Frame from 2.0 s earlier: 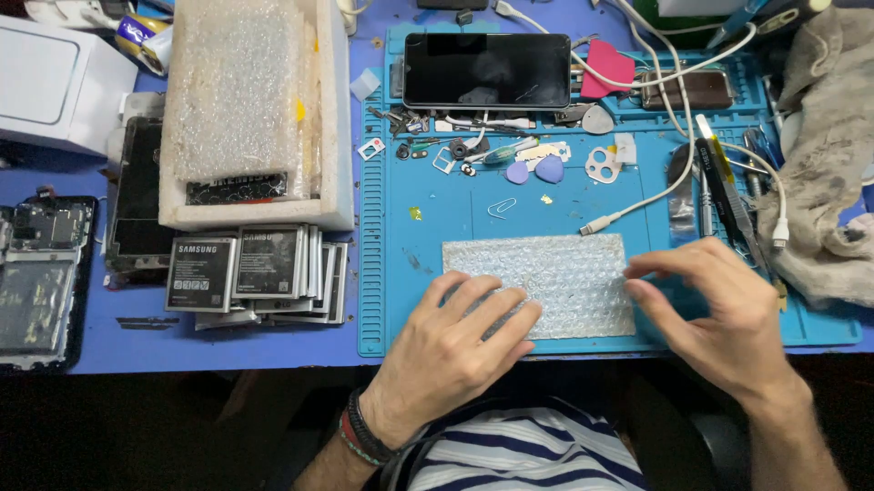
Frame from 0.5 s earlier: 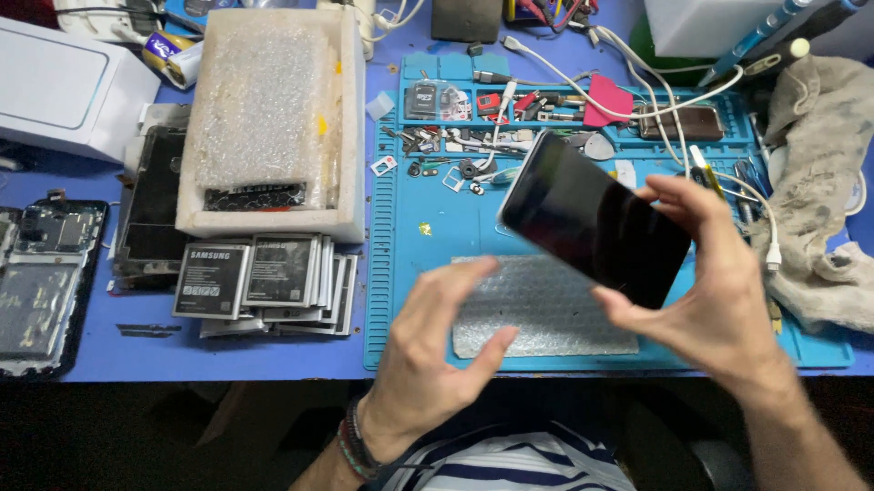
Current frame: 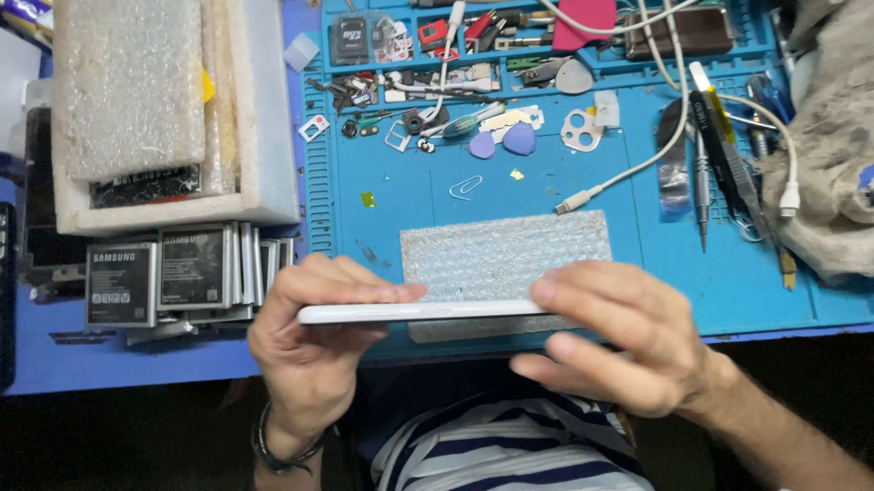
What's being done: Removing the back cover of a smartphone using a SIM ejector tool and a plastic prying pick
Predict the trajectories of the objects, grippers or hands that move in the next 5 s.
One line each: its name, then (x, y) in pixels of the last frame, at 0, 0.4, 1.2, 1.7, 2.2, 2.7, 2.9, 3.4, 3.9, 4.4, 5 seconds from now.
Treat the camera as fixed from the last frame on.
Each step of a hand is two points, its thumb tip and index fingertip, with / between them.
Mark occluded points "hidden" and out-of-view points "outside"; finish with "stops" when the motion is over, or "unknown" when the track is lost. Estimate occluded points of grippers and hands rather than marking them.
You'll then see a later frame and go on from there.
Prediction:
white smartphone: (430, 312) (417, 266) (373, 266) (442, 227) (467, 270) (470, 275) (471, 277) (471, 277) (470, 275) (330, 242) (344, 258)
bent metal paperclip: (466, 188) (465, 187) (516, 176) (561, 155) (543, 177) (536, 175) (538, 177) (540, 182) (538, 168) hidden hidden
left hand: (384, 322)/(370, 306) (338, 175)/(332, 144) (341, 102)/(474, 127) (410, 121)/(418, 94) (458, 154)/(485, 161) (467, 159)/(493, 166) (467, 159)/(493, 166) (470, 162)/(491, 169) (461, 154)/(480, 149) (264, 128)/(349, 105) (270, 143)/(357, 110)
right hand: (519, 364)/(557, 339) (470, 210)/(464, 171) (517, 175)/(509, 166) (569, 146)/(582, 137) (543, 178)/(581, 166) (536, 173)/(572, 175) (535, 173)/(571, 178) (555, 165)/(557, 185) (555, 154)/(566, 169) (408, 156)/(403, 158) (441, 246)/(432, 214)

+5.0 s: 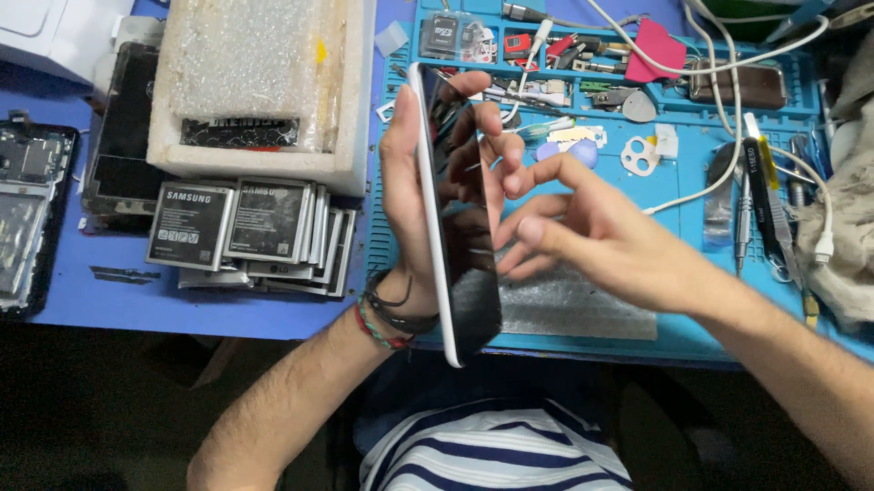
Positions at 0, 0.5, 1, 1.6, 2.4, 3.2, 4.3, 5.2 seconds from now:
white smartphone: (455, 214) (637, 195) (605, 246) (603, 255) (610, 263) (623, 259) (657, 225) (661, 227)
white SIM tray: hidden hidden hidden hidden (538, 184) (557, 169) (472, 174) (492, 181)
left hand: (400, 97)/(484, 81) (544, 100)/(573, 115) (546, 175)/(532, 183) (538, 200)/(531, 197) (534, 199)/(520, 200) (547, 177)/(536, 189) (443, 171)/(438, 186) (460, 195)/(471, 221)
right hand: (523, 226)/(509, 198) (647, 186)/(661, 148) (603, 247)/(617, 179) (600, 243)/(608, 185) (609, 236)/(611, 193) (625, 223)/(618, 176) (665, 187)/(658, 147) (670, 194)/(667, 147)

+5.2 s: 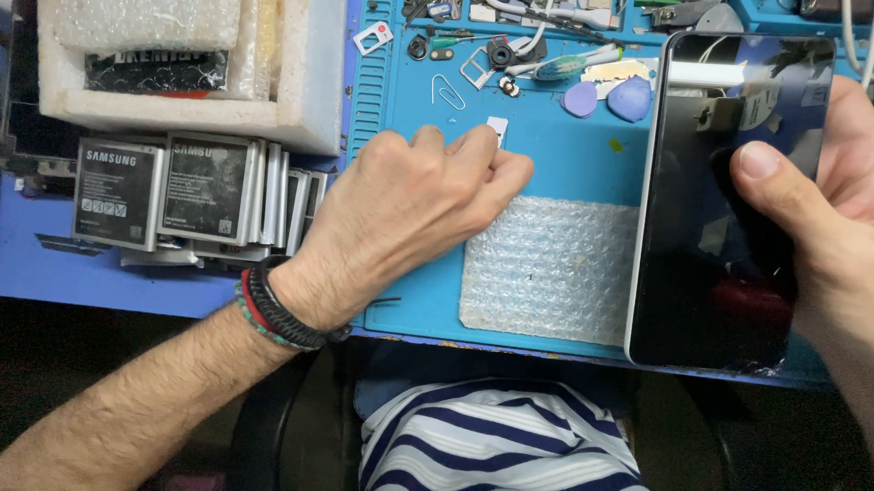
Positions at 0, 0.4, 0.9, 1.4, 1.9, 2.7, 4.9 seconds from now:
white smartphone: (728, 202) (715, 204) (708, 206) (703, 204) (692, 206) (636, 203) (554, 276)
white SIM tray: (494, 132) (455, 109) (439, 117) (418, 132) stops
left hand: (456, 149)/(468, 185) (429, 115)/(412, 151) (408, 125)/(379, 146) (392, 131)/(374, 163) (556, 250)/(559, 185) (584, 256)/(605, 174) (590, 334)/(568, 203)
right hand: (752, 155)/(755, 82) (736, 156)/(740, 88) (725, 158)/(727, 88) (723, 156)/(731, 102) (716, 160)/(719, 88) (720, 166)/(759, 79) unknown

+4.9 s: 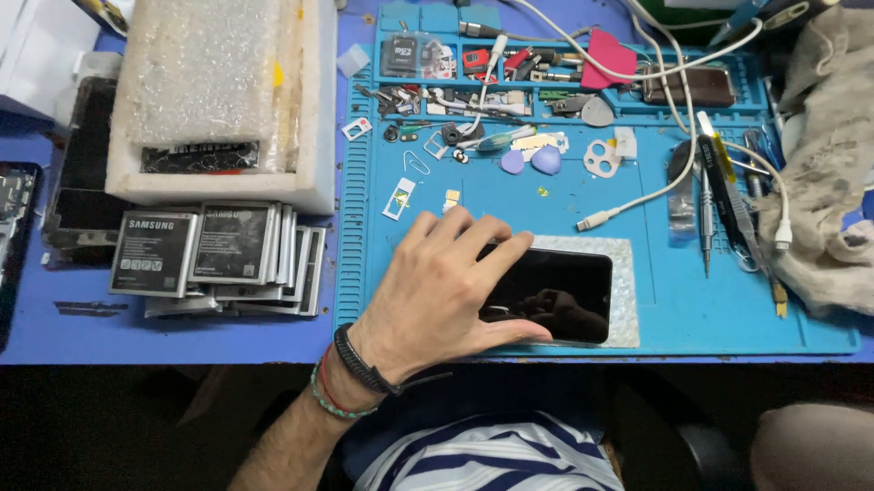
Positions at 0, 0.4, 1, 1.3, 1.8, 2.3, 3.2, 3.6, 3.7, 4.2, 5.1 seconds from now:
white smartphone: (526, 295) (534, 291) (530, 295) (557, 318) (556, 283) (569, 283) (555, 267) (554, 267) (554, 267) (552, 269) (557, 263)
white USB cable: (688, 165) (688, 165) (688, 165) (688, 165) (688, 165) (725, 158) (709, 192) stops
black tweezers: (721, 191) (721, 191) (721, 191) (721, 191) (721, 191) (721, 191) (765, 193) (829, 162) (833, 159) (755, 198) (755, 198)
left hand: (559, 336)/(528, 239) (533, 251)/(514, 240) (511, 344)/(488, 244) (506, 301)/(503, 296) (567, 281)/(554, 252) (598, 295)/(588, 266) (588, 271)/(578, 247) (579, 265)/(579, 246) (580, 265)/(579, 246) (581, 267)/(579, 248) (555, 256)/(569, 242)

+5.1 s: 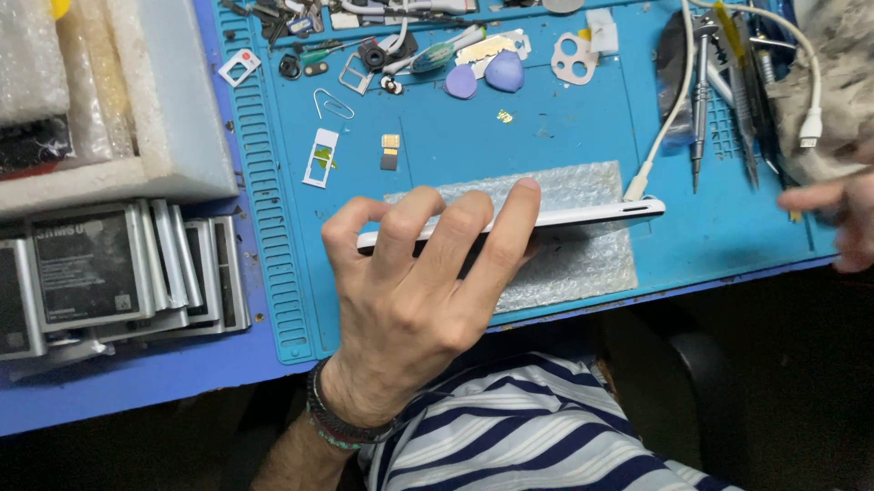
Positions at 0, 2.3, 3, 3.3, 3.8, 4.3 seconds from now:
white smartphone: (511, 225) (481, 228) stops
metal-handled prying blade: hidden (790, 135) (735, 212) (730, 219) hidden hidden
left hand: (506, 217)/(524, 192) (551, 240)/(479, 206) stops
right hand: (823, 235)/(782, 186) (716, 150)/(707, 155) (748, 222)/(755, 189) (723, 221)/(730, 202) (714, 202)/(696, 217) (731, 221)/(730, 207)

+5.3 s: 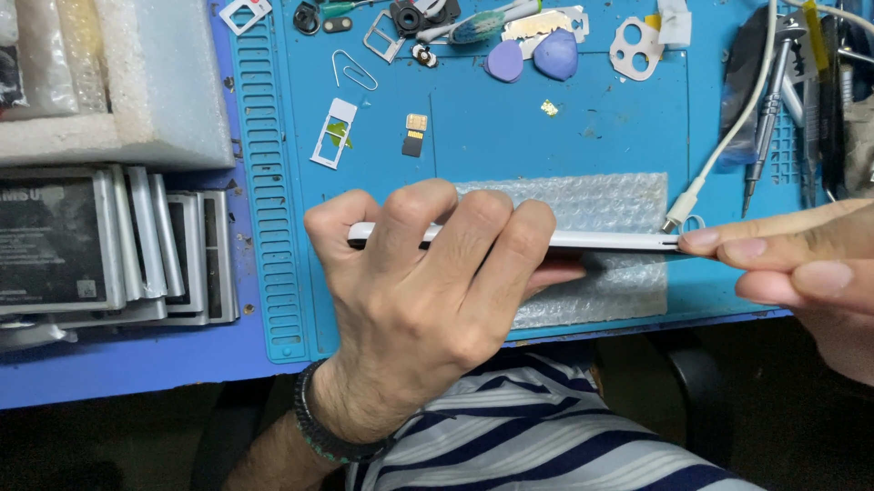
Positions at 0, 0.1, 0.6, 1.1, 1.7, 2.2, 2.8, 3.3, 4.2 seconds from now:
white smartphone: (526, 241) (526, 237) (528, 241) (523, 246) (526, 248) (486, 276) (514, 271) (516, 275) (460, 284)
metal-handled prying blade: hidden hidden hidden hidden (786, 489) outside outside outside outside
left hand: (579, 236)/(521, 222) (598, 258)/(524, 217) (591, 246)/(527, 223) (567, 244)/(527, 229) (554, 241)/(530, 226) (537, 222)/(581, 180) (511, 270)/(433, 254) (514, 275)/(432, 260) (496, 275)/(434, 282)
right hand: (812, 293)/(774, 262) (787, 295)/(717, 247) (760, 321)/(699, 264) (699, 314)/(652, 270) (621, 314)/(625, 321) (545, 331)/(524, 309) (649, 392)/(614, 366) (676, 384)/(627, 358) (530, 352)/(504, 326)

